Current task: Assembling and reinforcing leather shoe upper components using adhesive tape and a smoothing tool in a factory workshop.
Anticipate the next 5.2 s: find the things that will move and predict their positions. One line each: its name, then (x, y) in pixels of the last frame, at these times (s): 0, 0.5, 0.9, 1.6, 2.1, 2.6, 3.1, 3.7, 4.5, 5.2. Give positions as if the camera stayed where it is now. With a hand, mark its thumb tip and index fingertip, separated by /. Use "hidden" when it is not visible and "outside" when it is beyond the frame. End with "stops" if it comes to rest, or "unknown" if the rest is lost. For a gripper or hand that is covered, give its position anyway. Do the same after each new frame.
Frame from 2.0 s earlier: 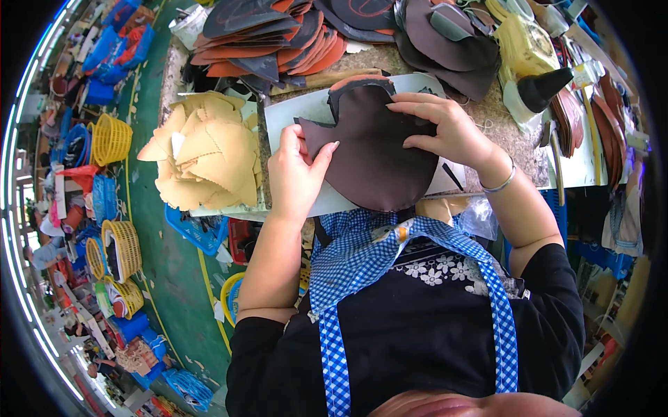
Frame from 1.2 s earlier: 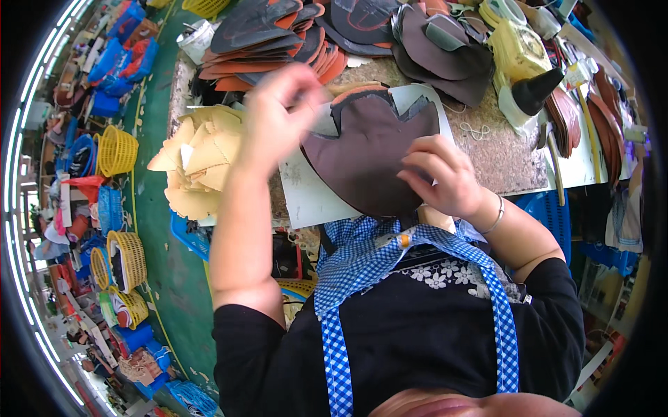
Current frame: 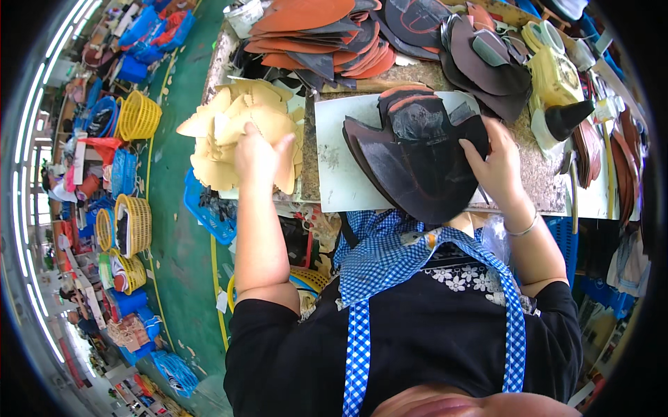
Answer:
black and orange leather shoe upper: (420, 158) (413, 149) (419, 142) stops
serrated toe reinforcement piece: (254, 123) (255, 130) (330, 131) (426, 121) (454, 166) (471, 164) (433, 190) (427, 195) stops
dark brown lining piece: hidden hidden hidden hidden (494, 71) (494, 71) (494, 71) (483, 67) (468, 200) (399, 134)
left hand: (283, 134)/(257, 125) (280, 143)/(270, 139) (313, 127)/(331, 116) (403, 142)/(403, 133) (381, 151)/(395, 164) (443, 249)/(443, 181) (406, 176)/(386, 153) (401, 170)/(384, 160) (423, 166)/(427, 145) (404, 134)/(411, 122)
right hand: (466, 141)/(474, 117) (405, 199)/(404, 161) (369, 201)/(344, 177) (422, 146)/(420, 134) (457, 111)/(440, 112) (463, 217)/(470, 172) (449, 183)/(463, 172) (475, 81)/(483, 77) (456, 134)/(458, 120) (427, 139)/(425, 116)

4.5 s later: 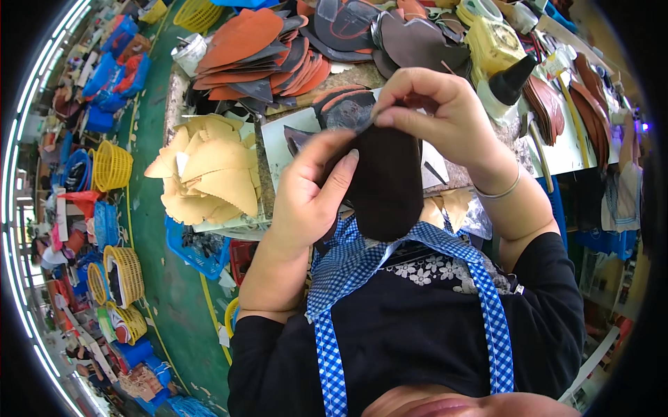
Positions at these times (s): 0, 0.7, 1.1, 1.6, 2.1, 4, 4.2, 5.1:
dark brown lining piece: (384, 179) (293, 136) (330, 128) (345, 108) (312, 92) (354, 162) (350, 143) (364, 158)
left hand: (360, 161)/(360, 141) (329, 136)/(334, 123) (348, 125)/(330, 141) (372, 131)/(342, 105) (274, 93)/(286, 97) (299, 140)/(303, 131) (288, 141)/(291, 136) (324, 163)/(309, 161)
right hand: (382, 123)/(382, 110) (353, 135)/(340, 114) (361, 114)/(364, 110) (368, 102)/(365, 98) (310, 123)/(310, 116) (421, 118)/(380, 136) (434, 116)/(396, 117) (405, 159)/(386, 123)

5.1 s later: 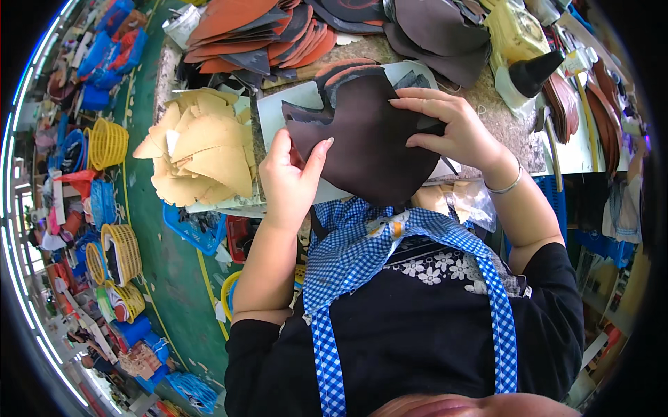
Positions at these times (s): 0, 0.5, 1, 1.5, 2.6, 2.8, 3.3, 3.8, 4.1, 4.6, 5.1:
dark brown lining piece: (371, 141) (370, 137) (367, 134) (355, 136) (355, 136) (355, 136) hidden hidden hidden hidden hidden
black and orange leather shoe upper: hidden hidden hidden hidden (443, 17) (378, 140) (361, 128) (370, 126) stops
black and orange leather shoe upper: (236, 13) (236, 13) (236, 13) (234, 1) (231, 9) (252, 21) stops
serrated toe reinforcement piece: hidden hidden hidden hidden hidden hidden (210, 135) (204, 116) (238, 134) (348, 140) (329, 85)
left hand: (325, 142)/(309, 139) (320, 135)/(295, 123) (390, 202)/(374, 128) (259, 23)/(241, 9) (212, 29)/(204, 50) (206, 68)/(183, 79) (202, 134)/(194, 131) (178, 139)/(168, 140) (192, 142)/(176, 144) (330, 147)/(330, 132) (347, 128)/(352, 116)
right hand: (415, 143)/(397, 103) (408, 132)/(389, 98) (401, 101)/(397, 66) (364, 155)/(346, 85) (497, 34)/(495, 19) (436, 124)/(444, 86) (372, 177)/(366, 131) (271, 154)/(235, 131) (264, 96)/(254, 90) (351, 124)/(346, 94) (374, 124)/(364, 110)

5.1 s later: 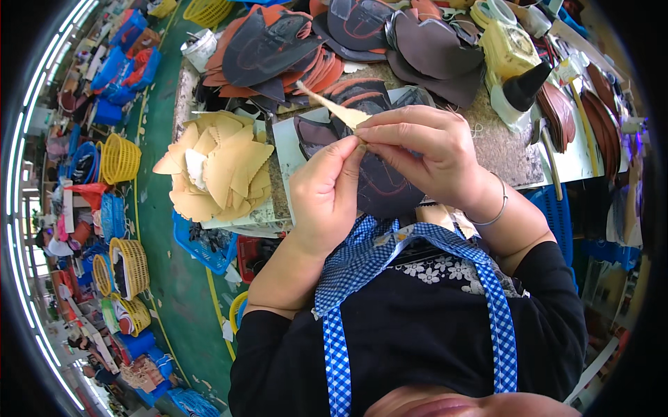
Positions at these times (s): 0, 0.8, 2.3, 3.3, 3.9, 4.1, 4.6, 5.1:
serrated toe reinforcement piece: (339, 111) (367, 200) (393, 189) stops
dark brown lining piece: (436, 50) (436, 50) (435, 59) (289, 143) (322, 134) (331, 121) (362, 114) (354, 111)
left hand: (355, 148)/(359, 138) (294, 163)/(297, 187) (357, 179)/(331, 166) (358, 149)/(361, 132) (358, 157)/(354, 146) (369, 145)/(354, 155) (386, 135)/(374, 123) (330, 96)/(332, 103)
right hand: (379, 144)/(369, 131) (436, 171)/(428, 171) (430, 58)/(436, 56) (372, 125)/(354, 107) (379, 136)/(369, 119) (378, 128)/(374, 125) (383, 92)/(378, 89) (378, 90)/(378, 85)

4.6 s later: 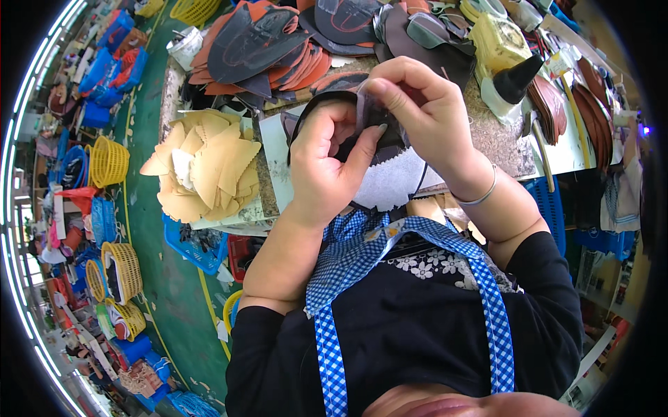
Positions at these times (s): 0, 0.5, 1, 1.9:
dark brown lining piece: (350, 109) (340, 105) (338, 111) (327, 114)
left hand: (374, 130)/(362, 118) (316, 91)/(318, 98) (286, 90)/(282, 97) (317, 71)/(326, 79)
right hand: (371, 86)/(366, 83) (365, 84)/(366, 79) (391, 77)/(390, 71) (507, 167)/(512, 152)

